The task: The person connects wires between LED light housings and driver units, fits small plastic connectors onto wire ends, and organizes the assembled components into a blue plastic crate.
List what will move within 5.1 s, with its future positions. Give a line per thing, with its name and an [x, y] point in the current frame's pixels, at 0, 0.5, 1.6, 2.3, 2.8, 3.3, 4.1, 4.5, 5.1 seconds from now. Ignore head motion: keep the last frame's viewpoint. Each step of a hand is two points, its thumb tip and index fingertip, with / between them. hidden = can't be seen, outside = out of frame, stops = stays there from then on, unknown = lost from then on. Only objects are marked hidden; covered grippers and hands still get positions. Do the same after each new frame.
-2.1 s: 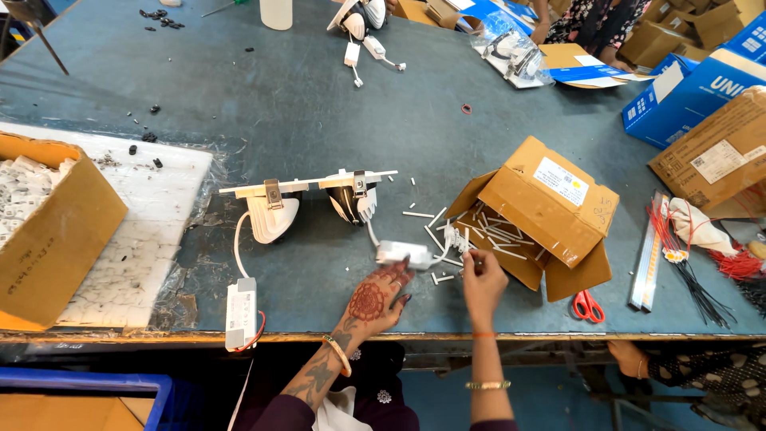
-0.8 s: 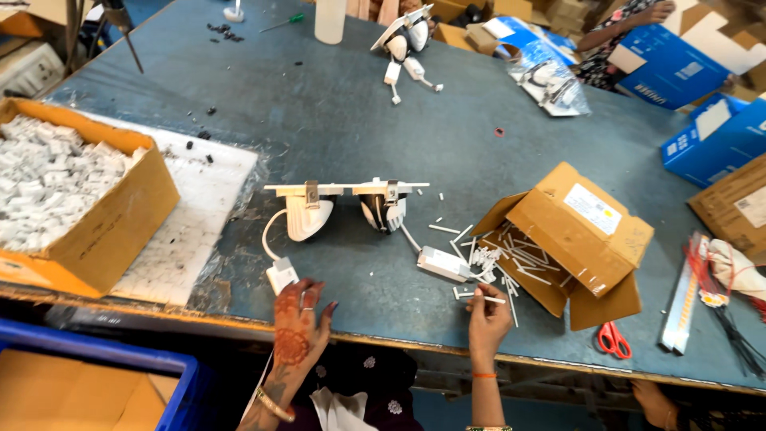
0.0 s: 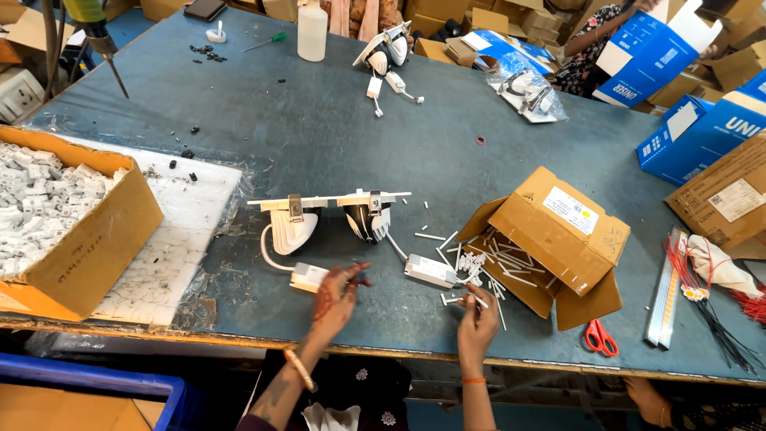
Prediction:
white LED driver with red and black wires: [311, 279] [327, 281] [326, 280] [326, 279] [324, 279] stops
thin white wire sleeve: [479, 300] hidden [416, 297] [419, 297] [419, 298] [418, 301] [417, 299] [424, 277] [407, 294]
left hand: [356, 280]/[367, 264] [378, 308]/[391, 298] [377, 305]/[387, 292] [378, 297]/[387, 287] [379, 302]/[389, 291] [380, 302]/[388, 292] [380, 298]/[384, 292] [378, 292]/[382, 286] [370, 297]/[381, 285]
right hand: [471, 295]/[467, 285] [404, 288]/[399, 280] [395, 293]/[393, 290] [398, 289]/[398, 286] [395, 294]/[395, 290] [392, 296]/[393, 292] [393, 293]/[395, 292] [417, 283]/[413, 274] [421, 304]/[409, 290]

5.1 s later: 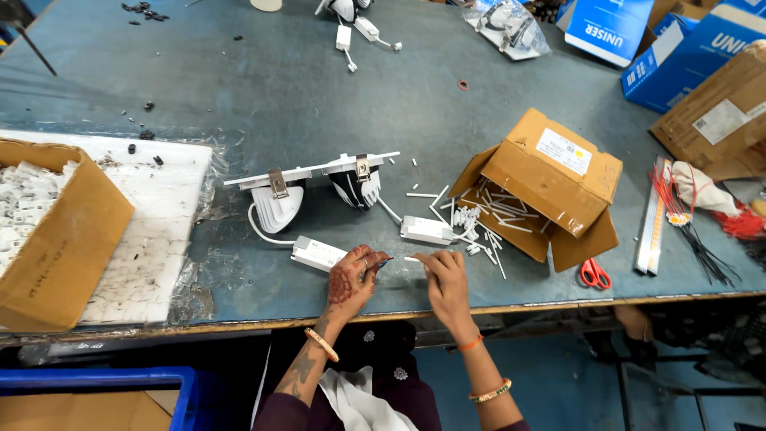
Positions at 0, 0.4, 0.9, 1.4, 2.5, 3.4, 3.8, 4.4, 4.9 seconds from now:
thin white wire sleeve: [413, 260] [408, 256] [404, 260] [400, 266] [369, 273] [358, 269] [357, 266] [360, 268] [366, 269]
left hand: [375, 267]/[385, 254] [377, 267]/[389, 256] [376, 271]/[391, 258] [387, 268]/[388, 249] [356, 274]/[366, 265] [355, 279]/[357, 248] [355, 280]/[358, 245] [356, 279]/[360, 248] [355, 277]/[361, 253]
right hand: [428, 268]/[415, 256] [426, 265]/[411, 253] [419, 264]/[406, 257] [400, 267]/[400, 262] [373, 275]/[373, 274] [360, 271]/[358, 262] [368, 267]/[365, 265] stops

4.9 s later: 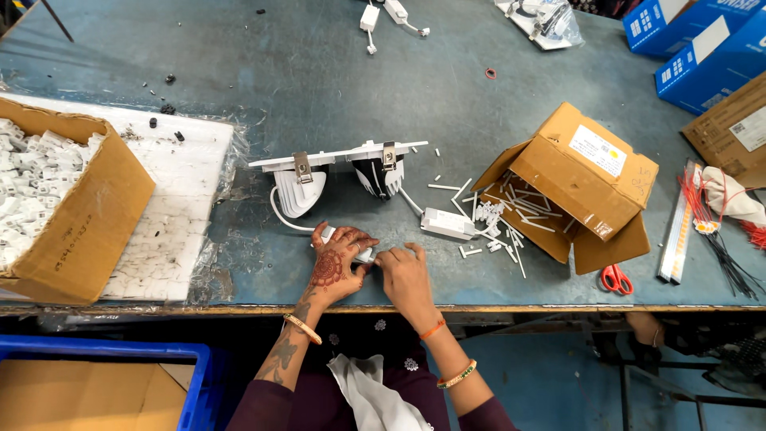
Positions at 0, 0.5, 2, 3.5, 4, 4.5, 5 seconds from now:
white LED driver with red and black wires: [346, 244] [346, 243] [340, 244] [331, 243] [327, 246] [318, 248] [320, 246]
small white plastic connector: hidden hidden hidden hidden [496, 251] [498, 255] [413, 254]
left hand: [370, 269]/[377, 245] [369, 268]/[376, 246] [399, 263]/[403, 254] [391, 251]/[391, 242] [393, 251]/[393, 247] [390, 258]/[392, 248] [390, 259]/[395, 250]
right hand: [382, 262]/[379, 261] [402, 271]/[404, 255] [413, 259]/[410, 255] [400, 269]/[401, 265] [496, 253]/[499, 245] [491, 254]/[497, 245] [417, 258]/[416, 246]

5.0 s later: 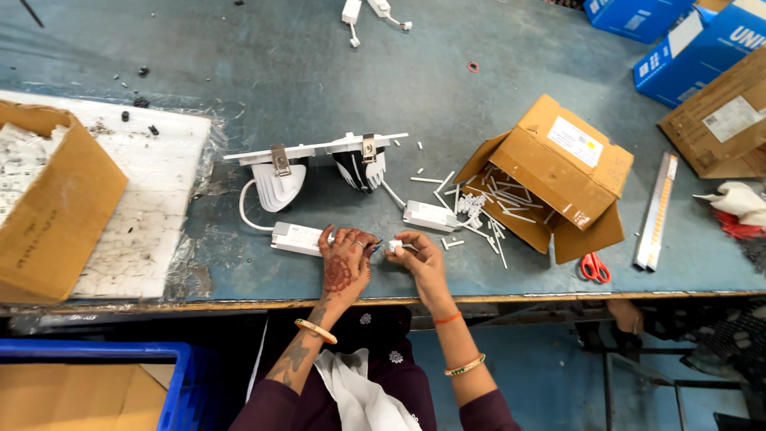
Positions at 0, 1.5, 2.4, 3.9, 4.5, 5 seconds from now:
right hand: [399, 249]/[397, 237] [392, 252]/[393, 241] [382, 250]/[384, 233] [384, 246]/[381, 234] [386, 247]/[381, 237] [380, 253]/[379, 246]

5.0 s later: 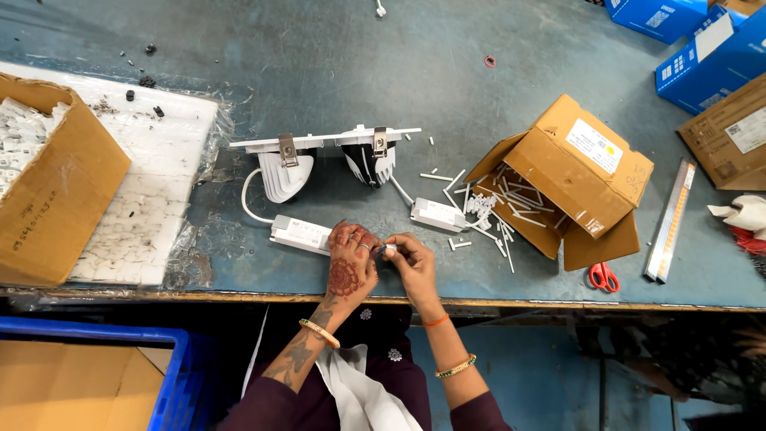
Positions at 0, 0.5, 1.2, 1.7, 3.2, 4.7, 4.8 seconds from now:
white twin LED light housing: [327, 152] [327, 152] [327, 152] [327, 152] [320, 173] [297, 6] [297, 6]
white LED driver with red and black wires: [300, 235] [296, 239] [290, 240] [309, 246] [383, 277] [336, 104] [336, 104]
white LED driver with connector: [438, 215] [438, 215] [429, 199] [354, 30] stops
thin white wire sleeve: hidden hidden [362, 251] hidden [430, 251] [350, 141] [350, 141]
small white plastic connector: [390, 249] [383, 250] [383, 250] [383, 250] [438, 228] [374, 148] [374, 148]
left hand: [374, 252]/[377, 243] [362, 246]/[370, 233] [352, 239]/[356, 226] [304, 190]/[298, 168] [314, 224]/[305, 183] [16, 416]/outside outside
right hand: [385, 251]/[384, 244] [414, 236]/[413, 224] [431, 219]/[442, 196] [419, 243]/[418, 234] [429, 248]/[428, 243] [395, 246]/[396, 243] [379, 249]/[380, 247]

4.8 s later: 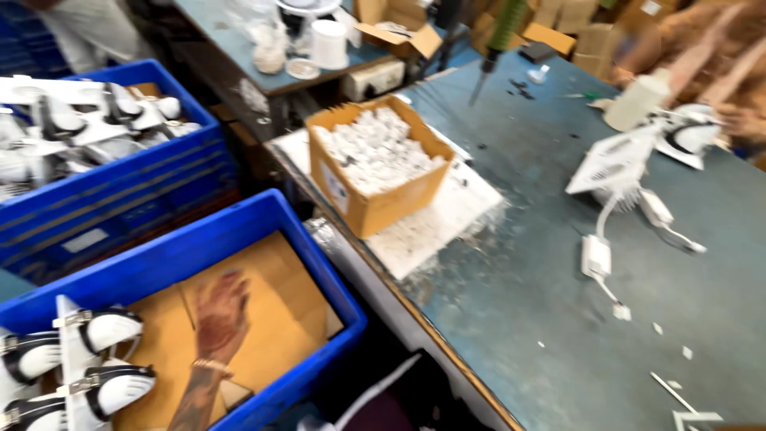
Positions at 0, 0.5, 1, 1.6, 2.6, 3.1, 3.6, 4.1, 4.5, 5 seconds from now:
white twin LED light housing: [96, 359] [97, 336] [98, 364] [214, 283] [623, 295] [583, 262] stops
white LED driver with red and black wires: hidden hidden hidden [253, 324] [573, 393] [574, 354] stops
left hand: [246, 304]/[243, 285] [109, 331]/[78, 343] [100, 368]/[91, 380] [192, 303]/[197, 282] [603, 263]/[598, 262] [572, 304]/[605, 311] [551, 382]/[587, 372] [555, 381]/[588, 370] [560, 384]/[588, 370] [582, 418]/[610, 423]
right hand: [564, 396]/[566, 395] [482, 351]/[484, 349] [478, 344]/[480, 341] outside outside outside outside [582, 404]/[590, 400] [609, 430]/[612, 422] outside

